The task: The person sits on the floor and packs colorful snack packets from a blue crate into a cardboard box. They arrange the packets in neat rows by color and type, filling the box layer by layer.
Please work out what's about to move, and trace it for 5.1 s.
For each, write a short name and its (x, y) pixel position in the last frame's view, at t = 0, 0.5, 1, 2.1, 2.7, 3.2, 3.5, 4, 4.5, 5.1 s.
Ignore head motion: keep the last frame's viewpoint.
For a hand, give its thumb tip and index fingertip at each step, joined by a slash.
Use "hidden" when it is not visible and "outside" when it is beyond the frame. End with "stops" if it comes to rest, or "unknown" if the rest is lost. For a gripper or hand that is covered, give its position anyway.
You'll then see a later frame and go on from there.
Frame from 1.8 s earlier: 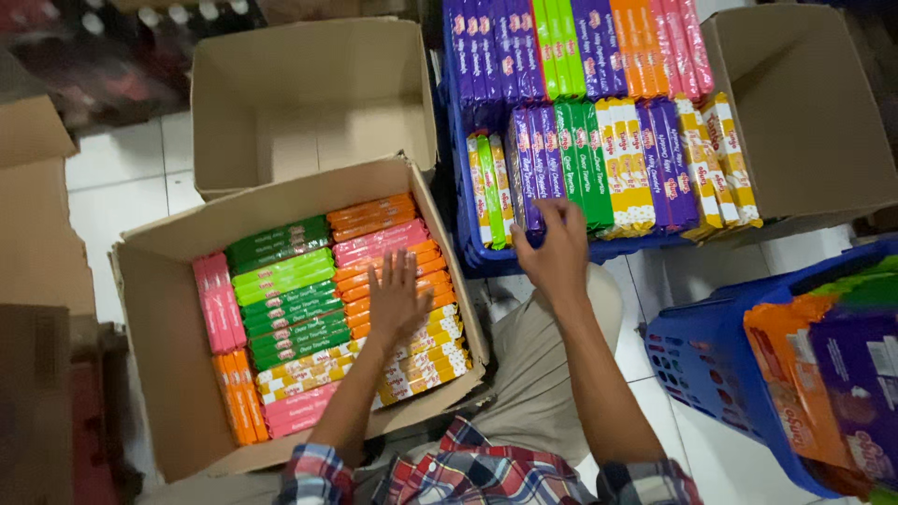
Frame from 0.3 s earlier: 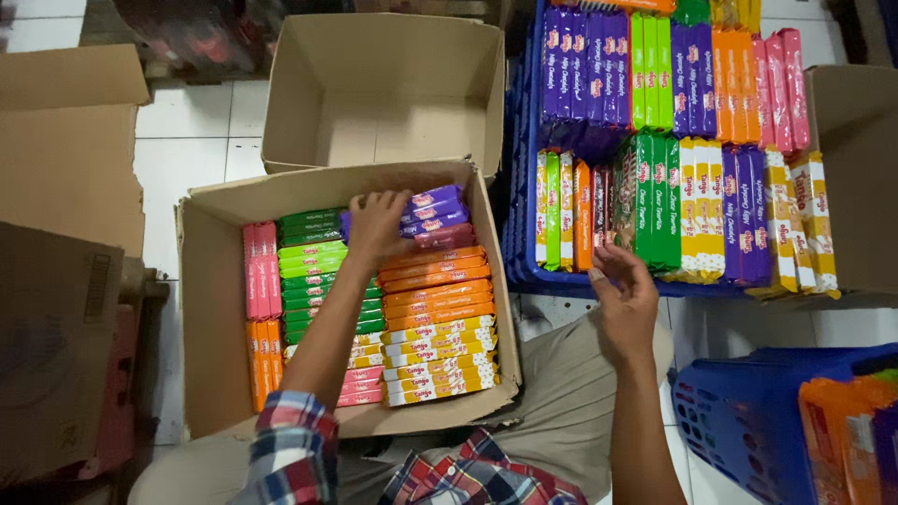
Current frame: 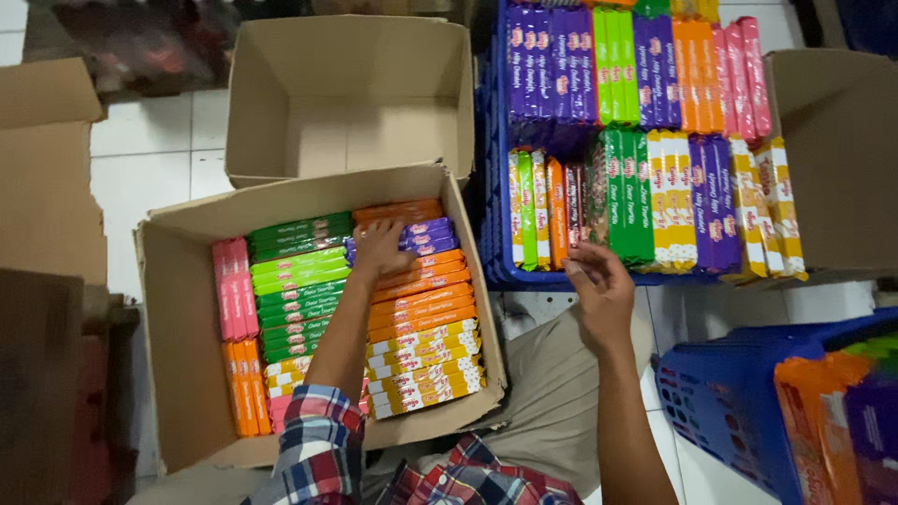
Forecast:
bunch of dark green wafer packets: (626, 196) (623, 167) (621, 174) (383, 203) (396, 208) stops
bunch of yellow-white wafer packets: (672, 199) (672, 199) (672, 199) (672, 199) (672, 199) (672, 199) (663, 176) (649, 207) (359, 350) (299, 399)
left hand: (416, 258)/(404, 228) (463, 322)/(464, 290) (479, 371)/(489, 344) (372, 228)/(385, 181) (438, 224)/(423, 194) (480, 357)/(494, 314) (500, 384)/(506, 348) (471, 385)/(470, 348) (371, 364)/(350, 331) (300, 421)/(311, 369)
right hand: (567, 266)/(580, 246) (586, 212)/(643, 179) (599, 209)/(630, 175) (442, 297)/(458, 256) (458, 280)/(462, 252) (608, 228)/(632, 210) (633, 218)/(672, 184) (637, 226)/(675, 193) (399, 367)/(416, 304) (450, 348)/(460, 315)

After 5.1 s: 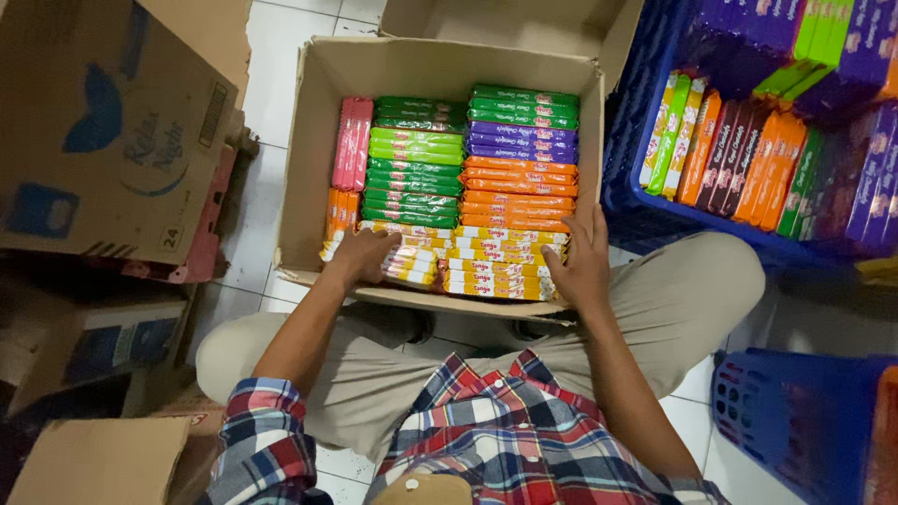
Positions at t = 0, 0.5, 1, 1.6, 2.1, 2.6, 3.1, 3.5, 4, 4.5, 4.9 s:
bunch of purple wafer packets: (870, 175) (870, 175) (870, 175) (877, 154) (834, 154) (477, 183) (388, 227) (399, 237) stops
yellow-white Tango wafer packet: outside outside outside outside outside outside outside outside outside outside (880, 160)
left hand: (382, 278)/(402, 239) (436, 285)/(443, 266) (579, 297)/(582, 278) (579, 299)/(577, 288) (577, 279)/(573, 254) (491, 207)/(469, 178) (377, 238)/(408, 211) (444, 262)/(441, 228) (566, 277)/(584, 254) (590, 284)/(597, 276) (601, 270)/(612, 258)
right hand: (545, 247)/(565, 218) (549, 251)/(563, 225) (774, 204)/(811, 189) (836, 179)/(878, 150) (832, 162)/(897, 122) (532, 208)/(554, 164) (542, 246)/(564, 209) (548, 245)/(573, 213) (677, 214)/(715, 193) (886, 184)/outside (873, 183)/outside

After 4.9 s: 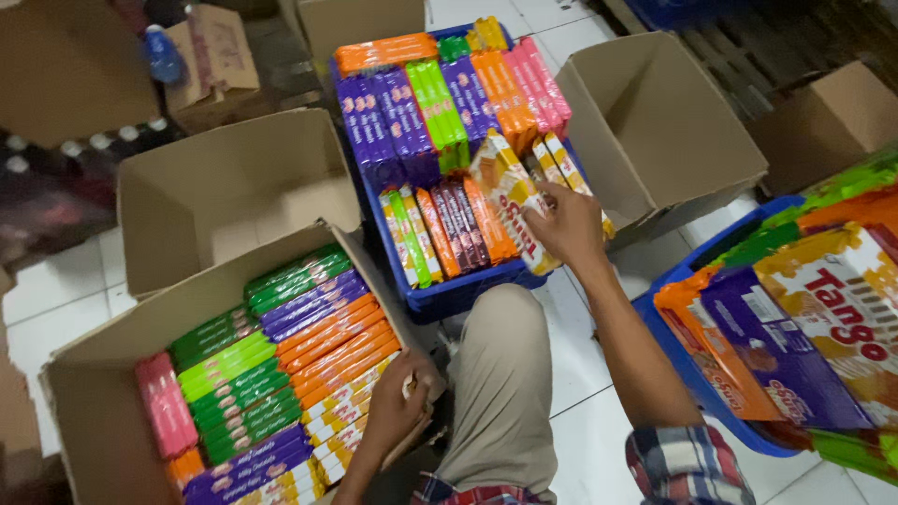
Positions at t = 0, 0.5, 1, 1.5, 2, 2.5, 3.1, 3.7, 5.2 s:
yellow-white Tango wafer packet: (515, 201) (283, 360) (240, 446) (232, 457) (233, 449) stops
yellow-white Tango wafer packet: (551, 168) (551, 168) (551, 168) (551, 168) (551, 168) (551, 168) (551, 168) (551, 168) (541, 195)
yellow-white Tango wafer packet: (574, 178) (574, 178) (574, 178) (574, 178) (574, 178) (558, 180) (376, 339) (202, 433) (230, 437)
left hand: (424, 382)/(426, 366) (302, 390)/(279, 365) (230, 457)/(239, 439) (289, 452)/(273, 418) (423, 397)/(426, 365) (442, 394)/(445, 380) (365, 365)/(362, 310) (205, 444)/(211, 422) (448, 394)/(451, 375)
right hand: (526, 213)/(536, 191) (344, 367)/(345, 325) (369, 390)/(364, 360) (376, 388)/(371, 361) (497, 245)/(508, 235) (545, 209)/(573, 175) (395, 348)/(365, 333) (357, 369)/(349, 334) (525, 225)/(553, 186)

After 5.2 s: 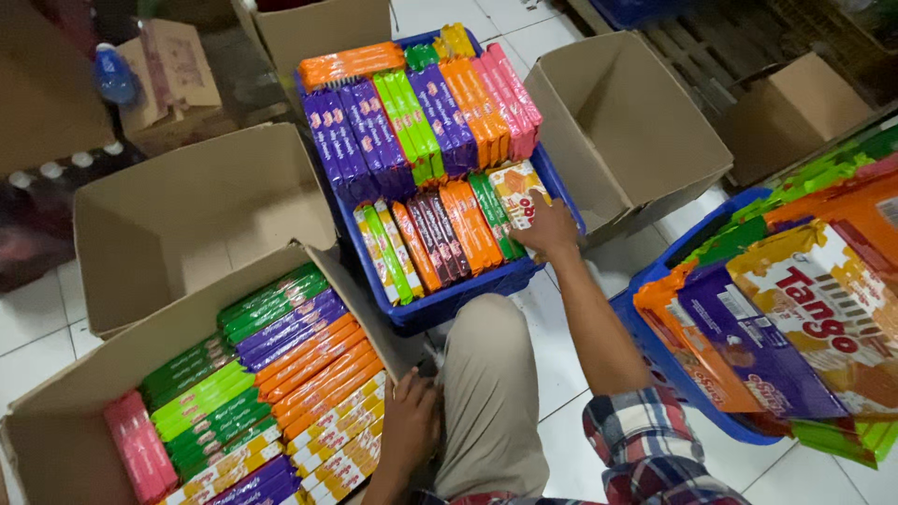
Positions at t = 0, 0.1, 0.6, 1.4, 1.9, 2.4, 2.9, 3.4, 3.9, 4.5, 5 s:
yellow-white Tango wafer packet: (522, 201) (520, 199) (356, 309) (229, 445) (219, 454) (223, 454) (203, 467) stops
bunch of purple wafer packets: (331, 140) (331, 140) (331, 140) (331, 140) (331, 140) (331, 140) (331, 140) (317, 133) (327, 145) (237, 369) (189, 432)
left hand: (439, 409)/(441, 389) (436, 409)/(440, 390) (373, 360)/(346, 331) (223, 462)/(226, 441) (257, 441)/(242, 429) (265, 444)/(244, 437) (285, 423)/(262, 401) (410, 436)/(397, 406) unknown
right hand: (507, 231)/(534, 189) (507, 230)/(536, 188) (365, 372)/(380, 278) (335, 415)/(321, 365) (340, 410)/(325, 369) (342, 412)/(325, 373) (345, 398)/(336, 356) (312, 180)/(331, 142) (312, 153)/(334, 117) (245, 383)/(250, 321) (334, 397)/(334, 347)

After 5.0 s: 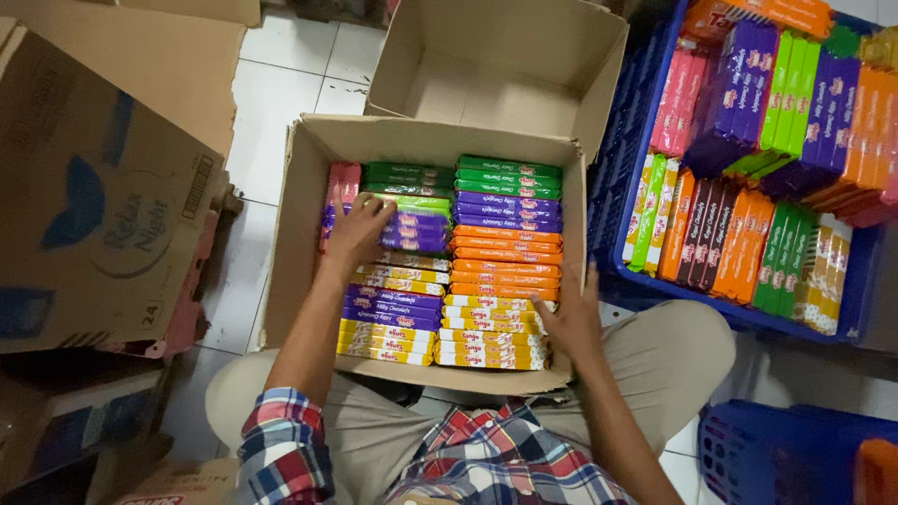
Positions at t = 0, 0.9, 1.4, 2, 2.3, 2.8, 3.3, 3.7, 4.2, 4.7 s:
bunch of purple wafer packets: (741, 87) (741, 87) (749, 75) (744, 77) (697, 131) (434, 226) (390, 199) (398, 199) (405, 208) (409, 207)
left hand: (382, 252)/(395, 208) (448, 252)/(436, 222) (516, 331)/(523, 303) (513, 335)/(517, 306) (542, 283)/(532, 257) (439, 217)/(416, 218) (403, 182)/(360, 187) (425, 189)/(384, 190) (388, 222)/(413, 188) (432, 199)/(413, 193)
right hand: (533, 295)/(565, 258) (536, 295)/(562, 261) (699, 108)/(766, 80) (714, 99)/(755, 69) (709, 136)/(729, 110) (527, 258)/(542, 217) (536, 289)/(559, 257) (538, 290)/(561, 258) stops

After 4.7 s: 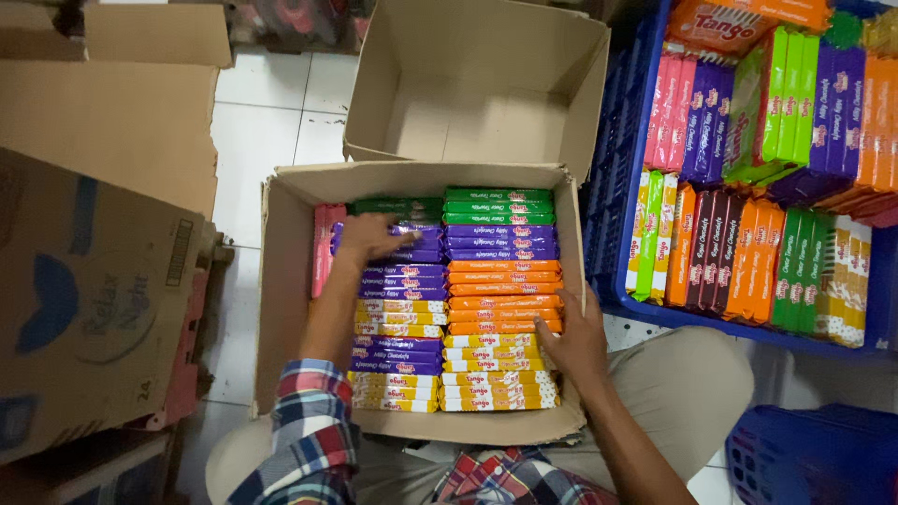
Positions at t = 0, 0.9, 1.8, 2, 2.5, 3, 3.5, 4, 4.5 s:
bunch of lime green wafer packets: (787, 98) (787, 98) (773, 84) (751, 111) (494, 249) (374, 201) (371, 200) (386, 207) (381, 203)
left hand: (415, 234)/(396, 226) (465, 253)/(450, 223) (535, 337)/(515, 291) (527, 333)/(511, 287) (499, 263)/(475, 235) (369, 229)/(380, 181) (365, 220)/(369, 187) (442, 225)/(422, 190) (548, 279)/(559, 236)
right hand: (538, 320)/(558, 289) (541, 313)/(562, 280) (739, 118)/(783, 77) (733, 113)/(796, 74) (534, 293)/(555, 239) (531, 299)/(552, 260) (537, 298)/(556, 265) (536, 297)/(556, 264) (599, 264)/(631, 234)

